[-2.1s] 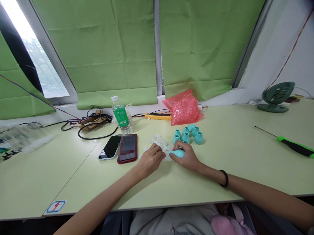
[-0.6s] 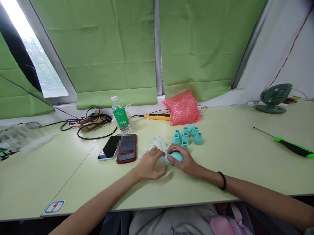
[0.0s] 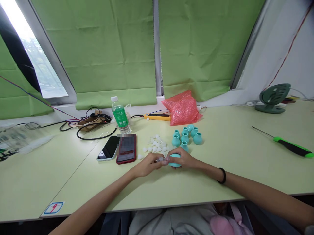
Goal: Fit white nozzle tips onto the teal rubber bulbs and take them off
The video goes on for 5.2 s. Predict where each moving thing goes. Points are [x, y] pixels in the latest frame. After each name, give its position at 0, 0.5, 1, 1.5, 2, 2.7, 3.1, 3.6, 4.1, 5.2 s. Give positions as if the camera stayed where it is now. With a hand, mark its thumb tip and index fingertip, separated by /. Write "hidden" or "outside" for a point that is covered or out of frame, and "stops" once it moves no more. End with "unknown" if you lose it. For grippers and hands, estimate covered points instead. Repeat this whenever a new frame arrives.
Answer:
teal rubber bulb: [175, 161] [182, 173] [209, 133] [204, 131] stops
translucent plastic nozzle: [163, 161] [166, 178] [165, 159] hidden hidden hidden hidden hidden hidden hidden
translucent plastic nozzle: hidden hidden hidden hidden hidden hidden hidden hidden [162, 167] [164, 161]
left hand: [168, 162]/[161, 169] [168, 180]/[167, 185] [165, 163]/[165, 158] [166, 162]/[169, 149] [165, 164]/[166, 148] [155, 153]/[160, 150] [156, 156]/[158, 155] [157, 156]/[158, 156] [156, 157]/[158, 155] [158, 151]/[159, 151]
right hand: [166, 160]/[171, 166] [178, 179]/[180, 183] [211, 130]/[205, 128] [203, 129]/[204, 127] [171, 161]/[164, 148] [164, 164]/[160, 148] [169, 164]/[162, 151] [167, 166]/[163, 155] [168, 163]/[164, 159] [165, 165]/[160, 162]

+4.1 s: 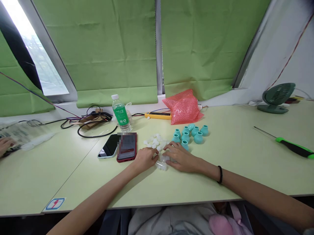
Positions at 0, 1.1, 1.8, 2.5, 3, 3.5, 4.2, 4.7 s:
translucent plastic nozzle: [162, 166] [164, 160] [167, 154] [167, 153] [166, 155] stops
left hand: [157, 155]/[158, 154] [159, 150]/[159, 150] [164, 157]/[165, 154] [164, 157]/[165, 153] [162, 155]/[167, 151] [162, 156]/[168, 151] stops
right hand: [168, 162]/[164, 157] [165, 164]/[161, 161] [167, 156]/[165, 157] [167, 154]/[168, 158] [168, 152]/[171, 161] [168, 150]/[173, 161] stops

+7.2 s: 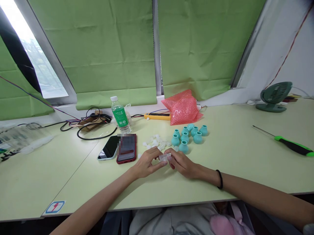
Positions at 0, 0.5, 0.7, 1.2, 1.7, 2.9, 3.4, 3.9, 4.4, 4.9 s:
teal rubber bulb: [184, 148] [184, 148] [184, 148] [184, 148] [183, 147] [183, 161] [183, 164] [183, 165] [183, 165] [187, 148]
translucent plastic nozzle: [165, 158] [165, 158] [165, 157] [166, 153] [164, 153] [170, 161] [172, 166] [172, 167] [172, 168] [179, 142]
left hand: [166, 163]/[164, 160] [164, 164]/[164, 159] [164, 163]/[164, 159] [164, 159]/[165, 152] [164, 157]/[165, 150] [172, 164]/[172, 159] [171, 171]/[174, 167] [170, 172]/[175, 169] [170, 172]/[176, 169] [166, 160]/[170, 147]
right hand: [169, 158]/[165, 159] [169, 158]/[164, 156] [168, 158]/[164, 155] [169, 155]/[166, 147] [181, 150]/[186, 143] [180, 161]/[177, 158] [181, 167]/[176, 163] [179, 170]/[177, 166] [178, 172]/[176, 167] [180, 149]/[178, 146]

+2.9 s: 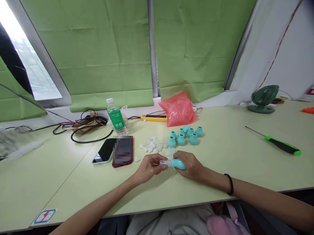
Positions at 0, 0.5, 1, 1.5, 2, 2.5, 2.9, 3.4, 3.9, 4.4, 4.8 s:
teal rubber bulb: [179, 164] [179, 167] [179, 168] [178, 167] [183, 150] [181, 155] [180, 154] [179, 157] [180, 159] stops
translucent plastic nozzle: [166, 163] [169, 168] [168, 170] [168, 170] [175, 144] [171, 152] [170, 151] [169, 155] [170, 157] stops
left hand: [168, 167]/[168, 162] [167, 174]/[170, 169] [166, 174]/[171, 171] [166, 175]/[172, 172] [162, 162]/[166, 150] [160, 163]/[159, 156] [165, 165]/[172, 158] [160, 160]/[165, 156] [161, 157]/[166, 154] [160, 155]/[159, 150] [163, 162]/[163, 155]
right hand: [176, 163]/[173, 160] [177, 169]/[172, 166] [175, 172]/[173, 169] [174, 174]/[172, 169] [176, 151]/[174, 148] [176, 155]/[174, 155] [174, 156]/[172, 151] [173, 159]/[173, 155] [175, 162]/[175, 156] [174, 163]/[174, 157] [174, 164]/[172, 157]

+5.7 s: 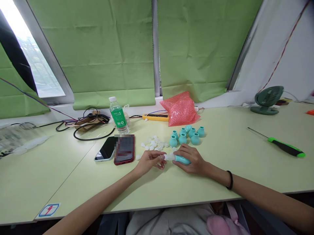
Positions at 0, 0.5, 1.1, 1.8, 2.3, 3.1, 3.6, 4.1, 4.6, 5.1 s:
teal rubber bulb: [183, 159] [182, 162] [182, 159] [181, 160] [179, 163] [214, 130] [212, 132] stops
translucent plastic nozzle: [170, 157] [170, 161] [170, 162] [170, 162] [169, 160] [217, 121] [216, 122] stops
white nozzle tip: [164, 157] [164, 161] [165, 162] [165, 161] [163, 158] [218, 117] [217, 118] stops
translucent plastic nozzle: hidden hidden hidden hidden hidden [174, 159] [174, 159] [174, 159] [165, 160] [166, 162]
left hand: [165, 157]/[168, 155] [166, 163]/[168, 161] [169, 164]/[170, 168] [167, 163]/[171, 161] [167, 161]/[169, 157] [159, 156]/[162, 154] [158, 158]/[162, 154] [162, 160]/[167, 156] [163, 164]/[166, 159] [165, 166]/[166, 162]
right hand: [176, 163]/[174, 156] [175, 166]/[172, 159] [175, 166]/[172, 160] [174, 165]/[174, 166] [172, 166]/[170, 164] [214, 121]/[216, 123] [214, 121]/[227, 113] [174, 165]/[169, 156] [172, 161]/[166, 155] [168, 156]/[167, 158]

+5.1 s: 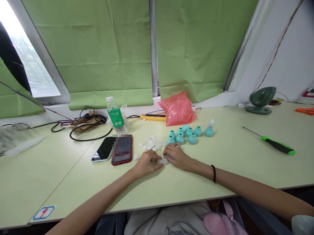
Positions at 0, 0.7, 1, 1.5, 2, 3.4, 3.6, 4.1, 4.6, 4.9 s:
left hand: [163, 165]/[163, 162] [162, 164]/[163, 161] [162, 163]/[163, 160] [163, 162]/[164, 159] [164, 161]/[164, 158] [163, 163]/[168, 158] [164, 164]/[170, 159] [163, 161]/[164, 152] stops
right hand: [166, 156]/[164, 157] [166, 162]/[162, 161] [167, 160]/[165, 160] [168, 159]/[165, 159] [169, 159]/[165, 159] [167, 165]/[163, 157] [168, 165]/[165, 160] [168, 163]/[163, 153] stops

